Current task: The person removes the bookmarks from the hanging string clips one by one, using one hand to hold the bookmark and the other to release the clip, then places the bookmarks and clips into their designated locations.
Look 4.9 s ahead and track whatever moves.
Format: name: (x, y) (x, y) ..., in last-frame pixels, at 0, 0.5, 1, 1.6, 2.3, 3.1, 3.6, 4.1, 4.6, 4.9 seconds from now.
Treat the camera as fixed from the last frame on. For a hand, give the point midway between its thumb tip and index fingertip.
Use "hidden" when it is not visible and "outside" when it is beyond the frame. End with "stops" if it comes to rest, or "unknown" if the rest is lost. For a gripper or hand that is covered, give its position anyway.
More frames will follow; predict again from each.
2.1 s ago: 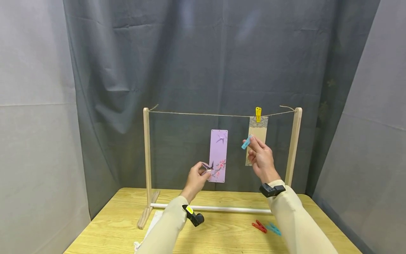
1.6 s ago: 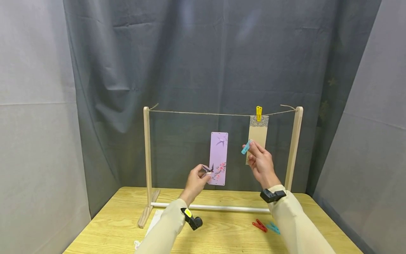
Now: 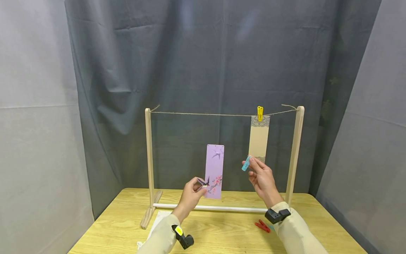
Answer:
purple bookmark with swallows and blossoms: (214, 171) (213, 176) (209, 179) (202, 182) (201, 188) (194, 194) (188, 199) (180, 205) (177, 209) (174, 214)
light blue clothespin: (246, 164) (247, 167) (247, 170) (250, 177) (251, 183) (254, 191) (255, 194) (258, 199) (260, 204) (266, 207)
left hand: (212, 186) (211, 189) (207, 192) (201, 195) (199, 202) (192, 207) (186, 211) (180, 218) (175, 222) (171, 227)
right hand: (255, 156) (254, 158) (255, 161) (257, 168) (258, 173) (261, 181) (262, 184) (264, 189) (266, 194) (272, 197)

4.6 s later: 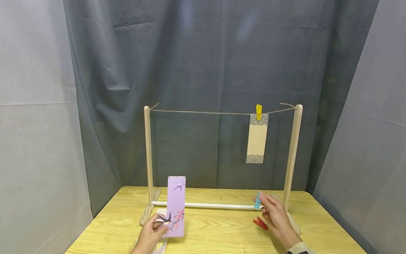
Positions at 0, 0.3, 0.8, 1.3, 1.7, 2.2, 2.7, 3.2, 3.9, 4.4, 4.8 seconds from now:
purple bookmark with swallows and blossoms: (176, 207) (173, 212) (167, 215) (164, 219) (166, 220) (166, 225) (165, 227) (162, 232) (163, 235) stops
light blue clothespin: (258, 202) (264, 205) (269, 217) (265, 229) stops
left hand: (175, 220) (171, 225) (164, 229) (161, 233) (162, 234) (162, 239) (161, 241) (158, 233) (159, 235) (159, 238) (159, 239)
right hand: (264, 192) (270, 195) (273, 203) (266, 216) (264, 220) (263, 222) (263, 225) stops

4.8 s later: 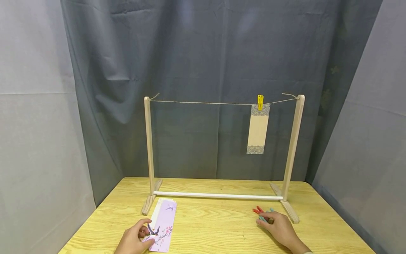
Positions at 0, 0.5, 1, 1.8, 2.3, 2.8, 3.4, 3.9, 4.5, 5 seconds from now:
left hand: (161, 228) (161, 230) (161, 229) (161, 229) (161, 230) (161, 231) (161, 233) (161, 232) (160, 220) (170, 205)
right hand: (262, 216) (262, 216) (261, 217) (261, 218) (261, 218) (261, 219) (261, 218) (261, 217) (269, 209) (274, 200)

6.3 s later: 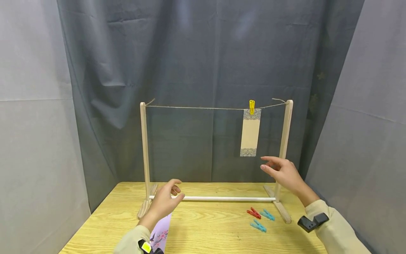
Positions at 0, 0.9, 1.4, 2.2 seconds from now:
left hand: (190, 187) (213, 170) (222, 165) (234, 155)
right hand: (265, 162) (265, 137) (265, 127) (267, 114)

